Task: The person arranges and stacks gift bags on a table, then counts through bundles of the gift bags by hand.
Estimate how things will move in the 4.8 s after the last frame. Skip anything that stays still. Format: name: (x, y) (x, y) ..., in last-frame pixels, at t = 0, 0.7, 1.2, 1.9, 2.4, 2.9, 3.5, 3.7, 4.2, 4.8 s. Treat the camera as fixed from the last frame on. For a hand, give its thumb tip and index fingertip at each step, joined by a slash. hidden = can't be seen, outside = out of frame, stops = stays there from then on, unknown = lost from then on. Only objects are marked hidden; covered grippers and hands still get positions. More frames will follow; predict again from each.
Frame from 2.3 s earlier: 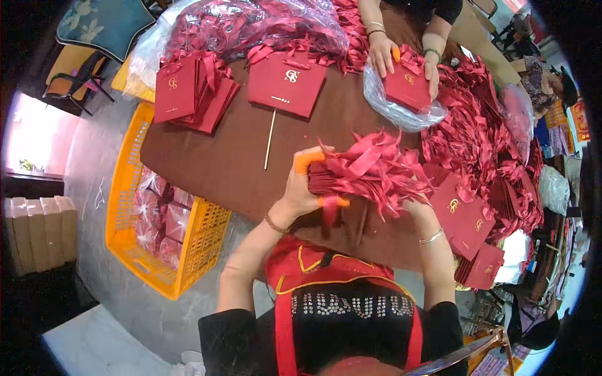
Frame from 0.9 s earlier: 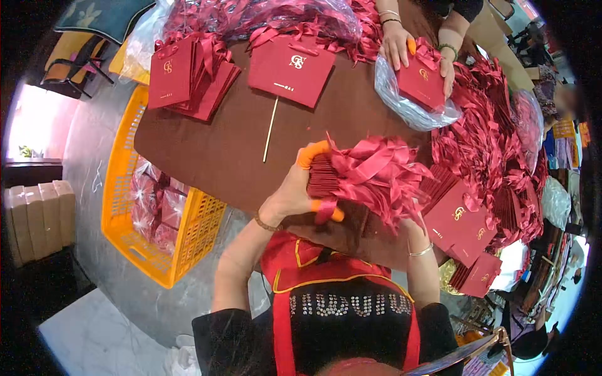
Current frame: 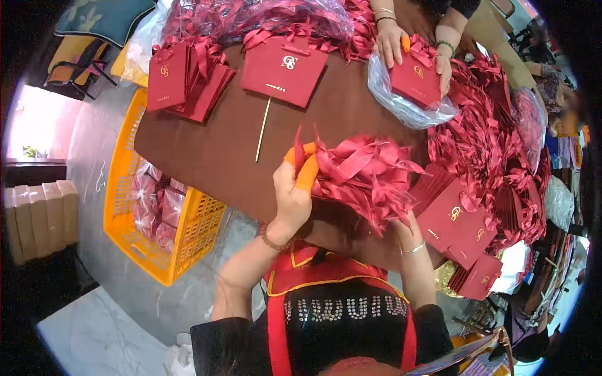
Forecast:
bundle of red ribbon-handled gift bags: (354, 181) (350, 170) (342, 161) (342, 144) (332, 146) (345, 134) (341, 151) (334, 151) (321, 160) (336, 169)
left hand: (310, 161)/(313, 146) (298, 143)/(312, 136) (306, 199)/(284, 122) (326, 170)/(303, 130) (320, 144)/(319, 126) (327, 123)/(324, 122) (319, 165)/(313, 136) (320, 160)/(303, 131) (306, 166)/(298, 133) (326, 183)/(314, 140)
right hand: (382, 173)/(365, 163) (374, 156)/(355, 144) (384, 152)/(362, 143) (368, 139)/(368, 119) (357, 120)/(355, 114) (363, 146)/(354, 138) (368, 138)/(349, 128) (364, 152)/(352, 130) (335, 191)/(350, 140) (334, 194)/(337, 166)

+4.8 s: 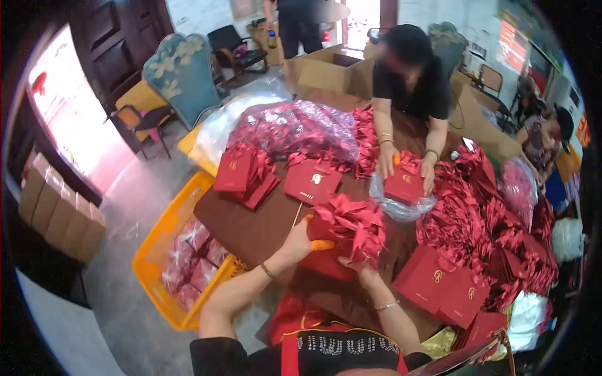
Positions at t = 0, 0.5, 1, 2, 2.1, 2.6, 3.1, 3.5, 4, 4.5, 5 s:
bundle of red ribbon-handled gift bags: (339, 243) (342, 257) (342, 256) (351, 249) (351, 246) (352, 242) (359, 239) (350, 233) (356, 233) stops
left hand: (330, 243)/(325, 219) (330, 259)/(321, 231) (330, 261)/(322, 236) (335, 252)/(338, 223) (333, 251)/(339, 218) (338, 242)/(335, 224) (342, 230)/(346, 220) stops
right hand: (338, 264)/(342, 248) (375, 256)/(370, 242) (354, 269)/(354, 245) (366, 239)/(352, 229) (380, 236)/(361, 225) (357, 251)/(350, 241) (322, 263)/(322, 248) (331, 231)/(343, 196) (351, 244)/(361, 206) (347, 240)/(372, 207) (345, 249)/(361, 223)

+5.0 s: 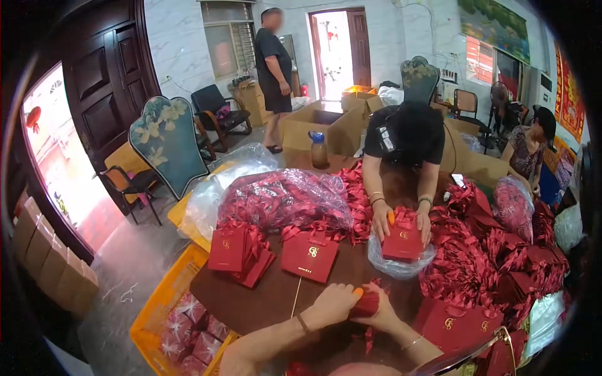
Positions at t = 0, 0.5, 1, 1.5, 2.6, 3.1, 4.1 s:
bundle of red ribbon-handled gift bags: (364, 304) (362, 303) (348, 305) (346, 299) (349, 300) (353, 311) (354, 308)
left hand: (348, 308)/(353, 297) (347, 321)/(363, 280) (335, 321)/(333, 291) (334, 305)/(330, 289) (341, 309)/(334, 285) (332, 305)/(338, 294) (342, 317)/(343, 299)
right hand: (352, 320)/(364, 292) (355, 317)/(364, 297) (356, 313)/(363, 298) (355, 304)/(365, 288) (358, 310)/(368, 293) (365, 319)/(376, 304) (363, 326)/(371, 282)

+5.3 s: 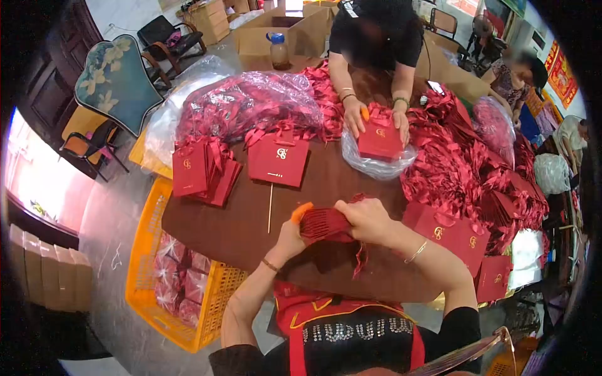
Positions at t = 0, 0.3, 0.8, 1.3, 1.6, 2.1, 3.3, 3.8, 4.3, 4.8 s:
bundle of red ribbon-handled gift bags: (329, 227) (320, 197) (329, 204) (337, 205) (343, 200) (340, 193) (327, 217) (333, 207) (341, 173) (331, 176)
left hand: (322, 237)/(308, 202) (298, 222)/(267, 187) (307, 203)/(292, 186) (330, 212)/(320, 194) (336, 200)/(328, 188) (332, 194)/(324, 181) (325, 230)/(314, 209) (321, 210)/(311, 194) (330, 177)/(329, 167) (319, 180)/(322, 173)
right hand: (346, 225)/(342, 210) (339, 207)/(346, 180) (345, 213)/(351, 188) (350, 212)/(353, 190) (353, 205)/(352, 193) (352, 198)/(348, 187) (343, 223)/(347, 195) (346, 211)/(348, 189) (352, 176)/(347, 168) (353, 170)/(343, 175)

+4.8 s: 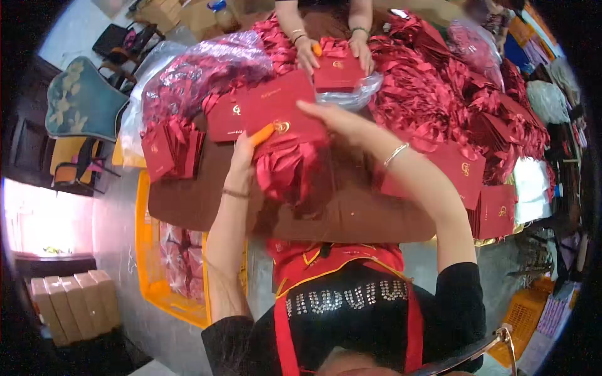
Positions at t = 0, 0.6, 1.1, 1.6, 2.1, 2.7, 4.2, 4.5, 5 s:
bundle of red ribbon-handled gift bags: (280, 118) (296, 108) (319, 71) (294, 64) (314, 62) (335, 67) (332, 68) (333, 65) (333, 62)
left hand: (267, 126)/(272, 118) (290, 110)/(283, 97) (311, 69)/(314, 69) (286, 63)/(286, 60) (302, 58)/(304, 58) (328, 62)/(328, 61) (323, 63)/(324, 55) (324, 63)/(326, 55) (329, 61)/(327, 57)
right hand: (300, 106)/(297, 115) (313, 93)/(317, 90) (343, 60)/(342, 73) (350, 98)/(344, 86) (375, 115)/(367, 100) (380, 124)/(371, 106) (373, 112)/(368, 107) (373, 58)/(373, 63) (356, 56)/(363, 41)

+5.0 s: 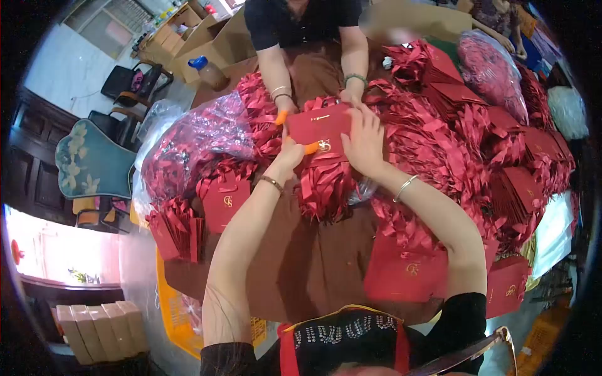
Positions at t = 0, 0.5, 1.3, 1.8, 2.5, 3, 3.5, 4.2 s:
loose stack of red gift bags: (176, 233) (176, 233) (176, 233) (176, 233) (177, 233) (191, 237) (175, 255) (263, 269)
left hand: (314, 140)/(314, 130) (313, 142)/(285, 124) (320, 158)/(300, 137) (285, 168)/(287, 161) (165, 238)/(165, 234) (184, 242)/(181, 236) (179, 266)/(167, 250) (259, 279)/(250, 253)
right hand: (344, 132)/(351, 110) (320, 141)/(320, 121) (321, 148)/(321, 123) (324, 143)/(321, 121) (194, 251)/(205, 236) (196, 243)/(200, 233) (187, 268)/(193, 232) (266, 311)/(245, 300)

